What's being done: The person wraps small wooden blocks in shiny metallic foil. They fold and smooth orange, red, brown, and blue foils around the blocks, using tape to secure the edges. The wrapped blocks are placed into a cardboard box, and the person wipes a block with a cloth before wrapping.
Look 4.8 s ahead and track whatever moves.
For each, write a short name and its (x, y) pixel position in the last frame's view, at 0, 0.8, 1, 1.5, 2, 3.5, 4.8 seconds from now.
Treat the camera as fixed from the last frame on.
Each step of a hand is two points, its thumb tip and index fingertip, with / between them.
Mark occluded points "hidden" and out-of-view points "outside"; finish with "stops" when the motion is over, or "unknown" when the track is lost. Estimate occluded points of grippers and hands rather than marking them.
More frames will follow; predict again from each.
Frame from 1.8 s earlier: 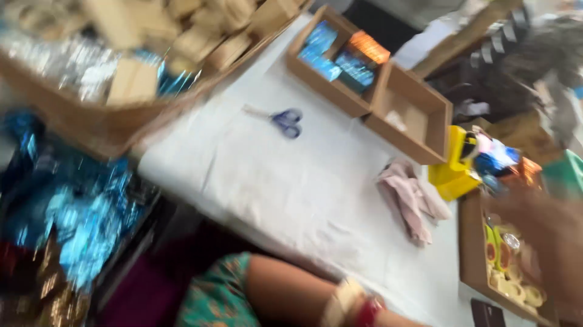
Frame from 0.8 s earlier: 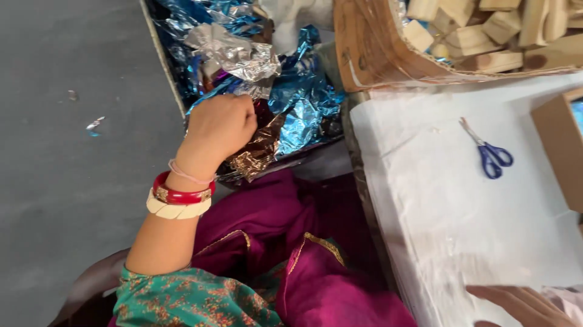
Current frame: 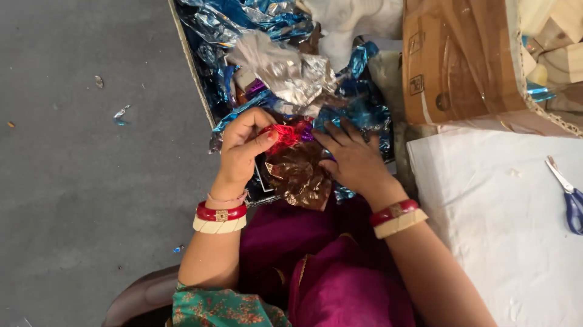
red foil sheet: (284, 135) (293, 132) (296, 182) (292, 144) (337, 138) outside outside
light blue and silver foil sheet: (353, 109) (367, 136) (372, 136) (392, 137) (392, 137) hidden hidden
left hand: (273, 133)/(266, 139) (255, 116)/(271, 115) (293, 172)/(289, 180) (228, 121)/(246, 113) (276, 120)/(285, 109) outside outside
right hand: (324, 165)/(317, 132) (348, 169)/(355, 159) (328, 175)/(316, 148) (326, 168)/(330, 144) (362, 180)/(383, 162) outside outside

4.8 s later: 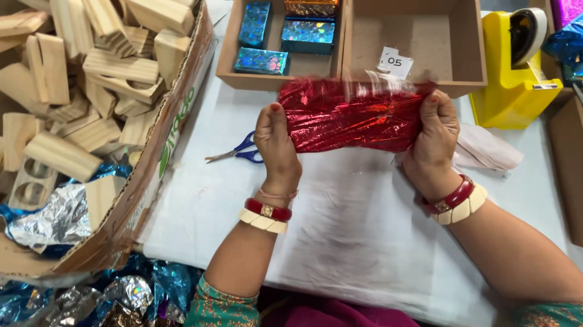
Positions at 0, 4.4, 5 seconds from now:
red foil sheet: (353, 115) outside outside
brown foil sheet: hidden outside (120, 304)
left hand: (275, 108)/(291, 110) (153, 324)/(153, 321) outside
right hand: (432, 97)/(425, 94) (293, 232)/(275, 226) (125, 287)/(121, 277)

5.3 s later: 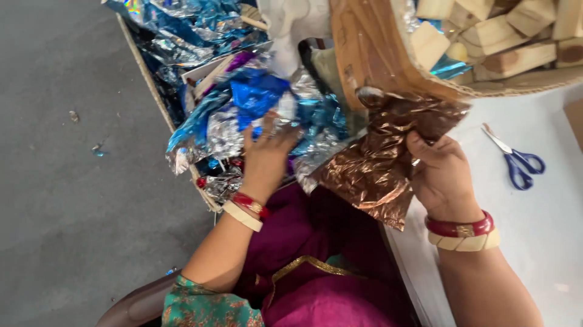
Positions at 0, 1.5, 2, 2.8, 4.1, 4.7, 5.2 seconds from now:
brown foil sheet: (383, 156) outside outside outside outside outside outside
left hand: (288, 148)/(300, 125) outside outside outside outside outside outside
right hand: (412, 135)/(406, 123) outside outside outside outside (547, 305)/outside (541, 304)/outside

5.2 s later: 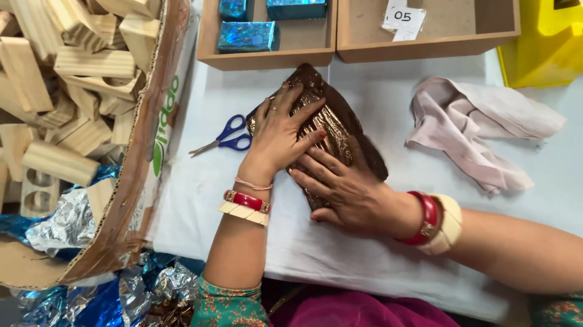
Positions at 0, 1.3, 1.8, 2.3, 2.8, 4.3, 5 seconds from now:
brown foil sheet: (326, 127) (334, 136) (331, 131) (331, 118) (332, 98) (409, 135) (348, 112)
left hand: (324, 133)/(322, 100) (328, 130)/(328, 99) (331, 132)/(326, 95) (321, 118)/(309, 113) (343, 151)/(332, 146) (338, 144)/(336, 131) (338, 155)/(343, 145)
right hand: (311, 217)/(295, 171) (326, 199)/(312, 194) (328, 201)/(318, 197) (335, 164)/(323, 152) (349, 135)/(344, 114) (349, 145)/(347, 133) (360, 137)/(354, 128)

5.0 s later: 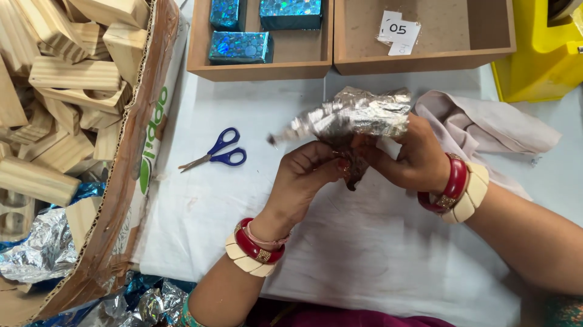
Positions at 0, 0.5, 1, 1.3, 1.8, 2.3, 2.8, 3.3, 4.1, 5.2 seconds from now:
brown foil sheet: (351, 123) (363, 110) (336, 101) (309, 130) (328, 129) (323, 143) (329, 150) (335, 159) (324, 137) (242, 184)
left hand: (340, 166)/(344, 156) (338, 163)/(342, 162) (344, 162)/(346, 158) (342, 164)/(344, 161) (319, 180)/(345, 149) (342, 161)/(343, 142) (333, 161)/(339, 151) (336, 166)/(343, 153) (278, 133)/(307, 125) (207, 205)/(186, 196)
right hand: (364, 148)/(358, 140) (356, 155)/(349, 147) (354, 152)/(355, 152) (359, 158)/(358, 150) (347, 157)/(351, 107) (351, 155)/(350, 135) (358, 147)/(356, 136) (365, 144)/(360, 147) (358, 167)/(344, 160) (337, 294)/(289, 267)

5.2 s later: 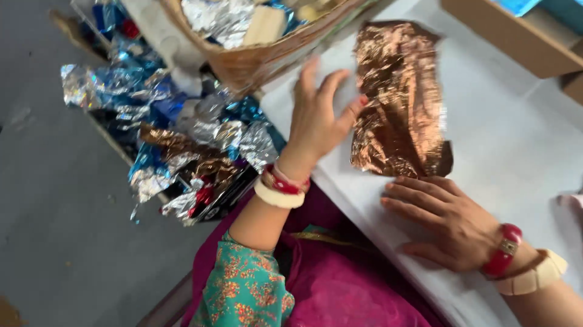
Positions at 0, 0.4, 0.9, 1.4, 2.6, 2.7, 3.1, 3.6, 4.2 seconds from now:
brown foil sheet: (401, 102) (369, 106) (204, 146) (161, 152) stops
light blue and silver foil sheet: (252, 136) (252, 136) (252, 136) (252, 136) (252, 136) (252, 136) (252, 136) (234, 130) (377, 159)
left hand: (352, 95)/(346, 73) (379, 132)/(375, 119) (260, 148)/(255, 133) (216, 201)/(203, 196) (247, 191)/(230, 172) (251, 191)/(239, 171) (266, 183)/(254, 139) (237, 131)/(218, 107) (252, 133)/(231, 110)
right hand: (399, 249)/(382, 197) (395, 247)/(372, 206) (400, 229)/(383, 189) (415, 226)/(399, 189) (410, 226)/(392, 188) (408, 225)/(391, 189) (399, 223)/(379, 191) (268, 180)/(253, 170) (459, 97)/(463, 90)

